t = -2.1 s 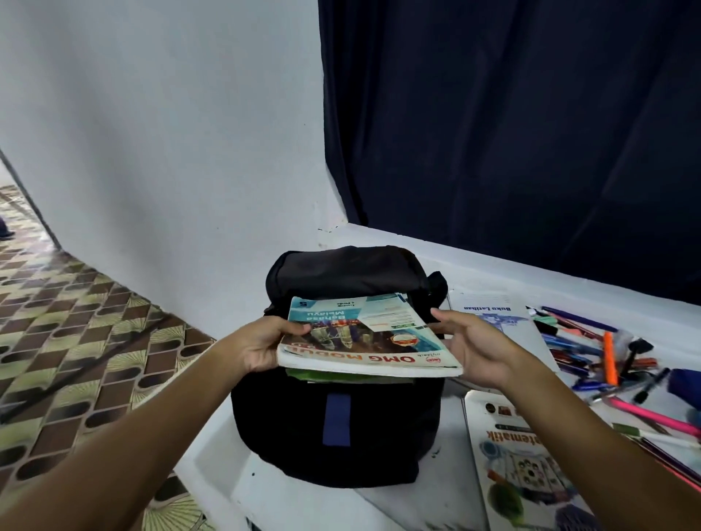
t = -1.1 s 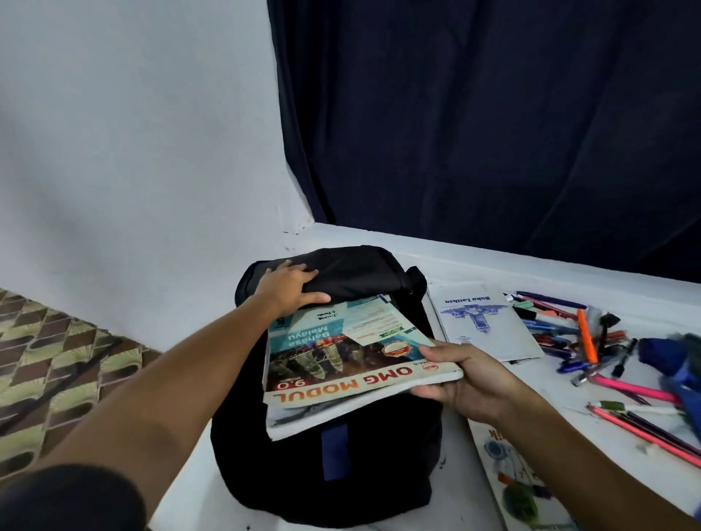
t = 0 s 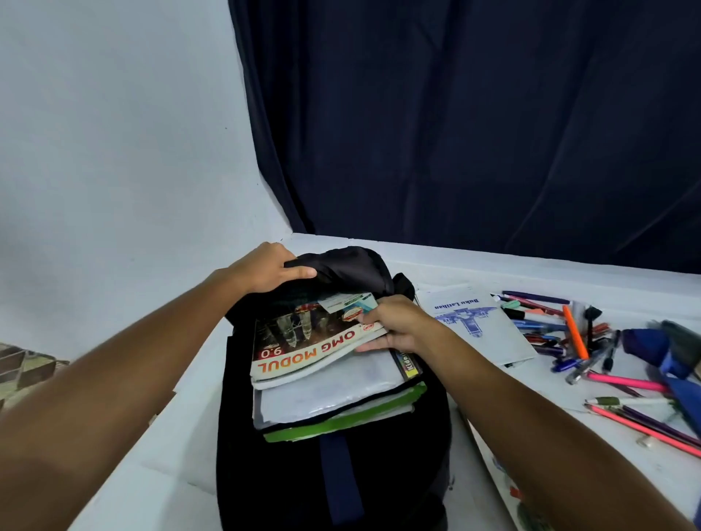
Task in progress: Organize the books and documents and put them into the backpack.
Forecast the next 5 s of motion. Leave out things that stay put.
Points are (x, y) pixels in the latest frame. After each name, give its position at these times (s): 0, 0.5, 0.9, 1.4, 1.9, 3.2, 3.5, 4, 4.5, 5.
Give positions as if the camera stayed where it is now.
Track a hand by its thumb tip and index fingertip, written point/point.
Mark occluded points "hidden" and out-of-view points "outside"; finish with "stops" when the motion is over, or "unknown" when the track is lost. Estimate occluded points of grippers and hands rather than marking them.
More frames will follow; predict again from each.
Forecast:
black backpack: (334, 411) (349, 427) (349, 427) (349, 427) (349, 427) (349, 427) (349, 427) (349, 427) (330, 424) (339, 402)
OMG Modul workbook: (313, 335) (337, 358) stops
Bahasa Melayu textbook: hidden outside outside outside outside (492, 301) (390, 356) (343, 366) (332, 369) (314, 332)
left hand: (313, 271)/(281, 284) (418, 322)/(401, 302) (625, 414)/(604, 378) outside outside (449, 260)/(479, 279) (348, 358)/(358, 346) (276, 357)/(255, 379) (313, 303)/(303, 281) (315, 259)/(299, 265)
right hand: (356, 325)/(355, 322) (463, 334)/(461, 341) outside/(696, 412) outside outside (591, 320)/(553, 294) (459, 376)/(430, 344) (398, 370)/(383, 363) (382, 373)/(355, 355) (352, 331)/(338, 321)

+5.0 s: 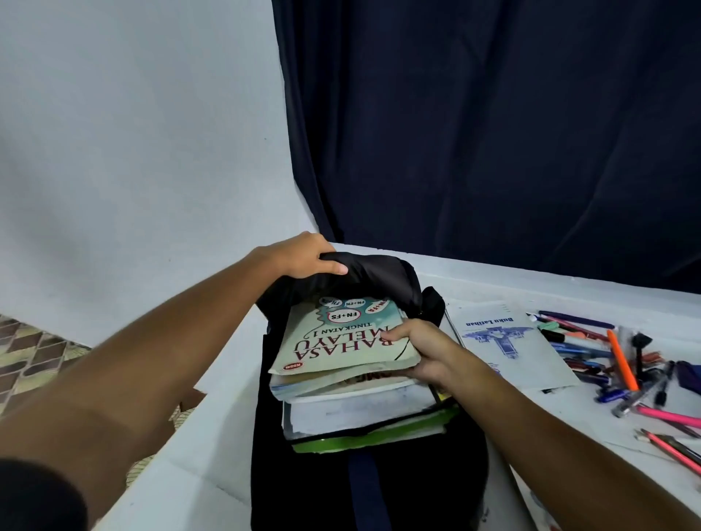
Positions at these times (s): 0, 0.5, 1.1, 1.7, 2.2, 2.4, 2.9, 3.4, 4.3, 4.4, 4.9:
black backpack: (367, 416) (360, 417) (356, 423) (360, 419) (360, 419) (360, 419) (360, 419) (356, 423) (368, 409) (368, 406) (361, 401)
Bahasa Melayu textbook: (342, 342) (348, 344) (347, 348) (347, 366) stops
Matematik book: (537, 498) (537, 498) (537, 498) (537, 498) (590, 528) (586, 520) (581, 398) (428, 361) (344, 335) (345, 338) (351, 326)
left hand: (346, 269)/(329, 274) (345, 270)/(325, 276) (341, 296)/(323, 297) (570, 509)/(566, 434) outside/(606, 477) outside/(602, 469) (493, 374)/(478, 301) (338, 318)/(330, 282) (334, 249)/(321, 251) (334, 249)/(323, 251) (334, 257)/(326, 261)
right hand: (381, 343)/(367, 332) (324, 401)/(324, 359) (328, 377)/(324, 346) (627, 450)/(627, 462) (648, 501)/(660, 523) outside/(638, 515) (659, 443)/(614, 389) (495, 379)/(459, 349) (375, 336)/(376, 334) (386, 336)/(392, 334) (330, 334)/(334, 312)

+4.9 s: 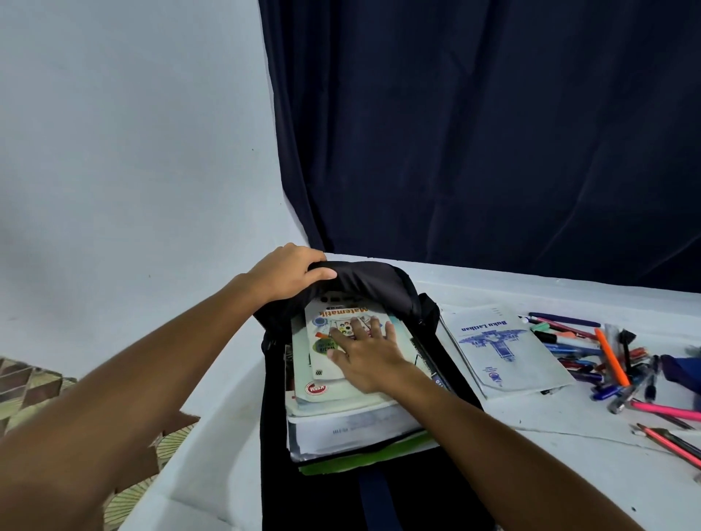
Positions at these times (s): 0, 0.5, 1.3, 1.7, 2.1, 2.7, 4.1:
black backpack: (370, 416) (364, 419) (431, 461) stops
left hand: (334, 268)/(324, 272) (331, 289)/(319, 290) outside outside outside outside outside/(572, 530)
right hand: (331, 347)/(333, 324) (326, 339)/(329, 323) outside outside outside outside outside

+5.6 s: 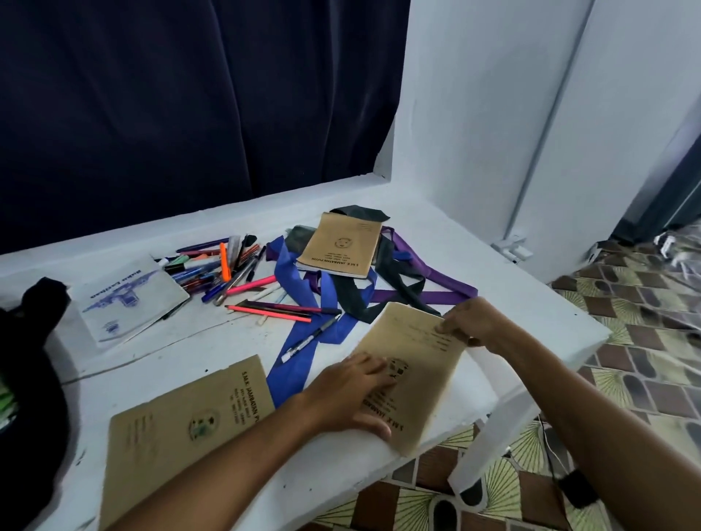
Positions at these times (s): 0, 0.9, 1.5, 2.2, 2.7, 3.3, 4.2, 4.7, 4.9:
brown exercise book: (403, 372) (327, 298) (230, 403) (238, 422) (229, 449) (229, 449) (229, 449) hidden hidden
brown exercise book: (342, 244) (342, 244) (342, 244) (342, 244) (342, 244) (338, 238) (233, 339) (209, 429) (213, 434)
left hand: (394, 429)/(398, 368) (266, 277)/(273, 266) (128, 454)/(124, 467) (149, 435)/(110, 437) (299, 294)/(293, 287) (350, 276)/(342, 257) (173, 317)/(161, 289) (123, 434)/(101, 403) (126, 418)/(98, 376)
right hand: (443, 331)/(444, 328) (344, 214)/(333, 258) (262, 379)/(248, 377) (246, 374)/(263, 380) (370, 269)/(363, 268) (355, 249)/(356, 254) (273, 281)/(253, 283) (233, 353)/(217, 364) (234, 356)/(222, 365)

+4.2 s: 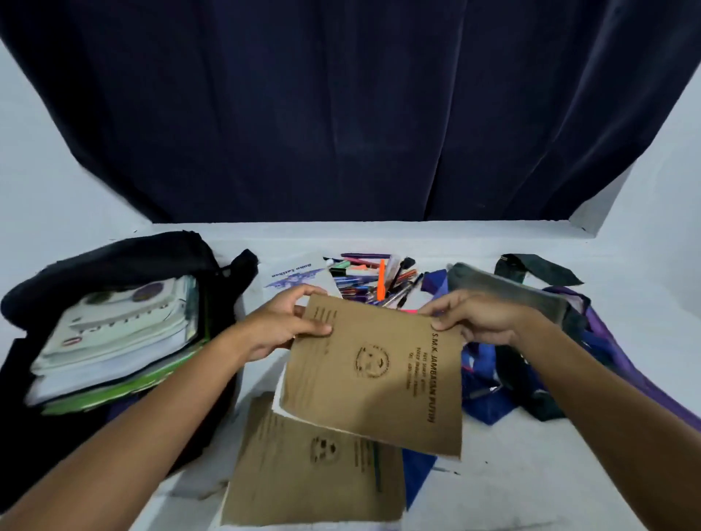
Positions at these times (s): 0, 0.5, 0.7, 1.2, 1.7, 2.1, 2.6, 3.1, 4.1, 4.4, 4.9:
brown exercise book: (372, 370) (323, 448) (325, 454) (328, 447) (328, 447) (328, 447) (328, 447) (328, 447) hidden hidden hidden
white Buku Latihan exercise book: (296, 278) (296, 278) (296, 278) (296, 278) (296, 278) (291, 288) (289, 288) (317, 292) (322, 457) (323, 460) (326, 463)
left hand: (333, 335)/(330, 302) (264, 424)/(256, 384) (272, 411)/(261, 360) (296, 392)/(290, 348) (296, 400)/(292, 345) (294, 401)/(292, 345) (295, 401)/(291, 347) (260, 275)/(260, 272) (268, 422)/(246, 406) (323, 445)/(327, 401) (324, 457)/(331, 395)
right hand: (432, 329)/(412, 324) (370, 388)/(352, 391) (370, 390)/(356, 394) (336, 312)/(331, 314) (327, 304)/(327, 306) (328, 306)/(327, 310) (318, 287)/(321, 286) (368, 261)/(367, 260) (385, 394)/(391, 395) (377, 391)/(384, 377) (388, 406)/(391, 389)

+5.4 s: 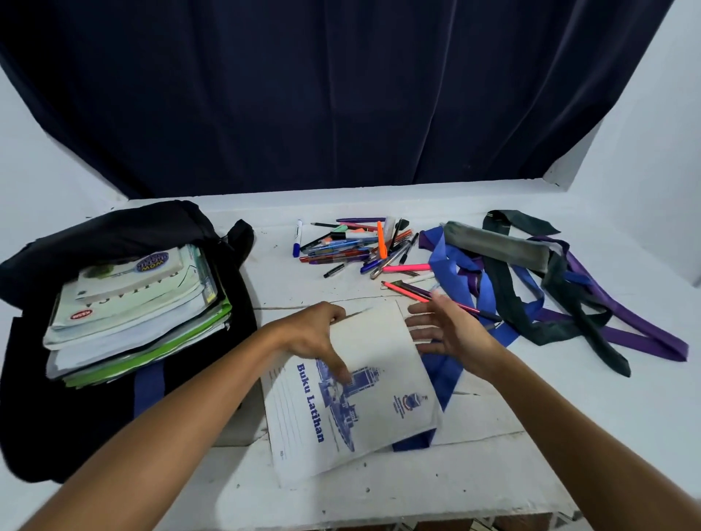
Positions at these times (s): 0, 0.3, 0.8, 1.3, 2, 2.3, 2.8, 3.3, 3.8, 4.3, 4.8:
white Buku Latihan exercise book: (350, 392) (338, 311) (343, 296) (350, 297) (351, 300) (350, 300) (353, 300) (348, 301) (347, 250) (287, 225) (230, 316)
left hand: (348, 380)/(346, 330) (322, 315)/(306, 278) (338, 307)/(310, 284) (337, 279)/(310, 252) (332, 276)/(290, 221) (333, 320)/(317, 294) (341, 324)/(326, 297) (341, 319)/(326, 300) (278, 264)/(306, 276) (263, 264)/(262, 244) (174, 325)/(194, 304)
right hand: (428, 289)/(407, 313) (413, 275)/(358, 289) (361, 301)/(357, 281) (368, 279)/(362, 253) (366, 277)/(364, 257) (363, 275)/(365, 257) (358, 271)/(371, 247) (367, 339)/(366, 305) (355, 309)/(350, 280) (311, 254)/(314, 233) (295, 306)/(264, 290)

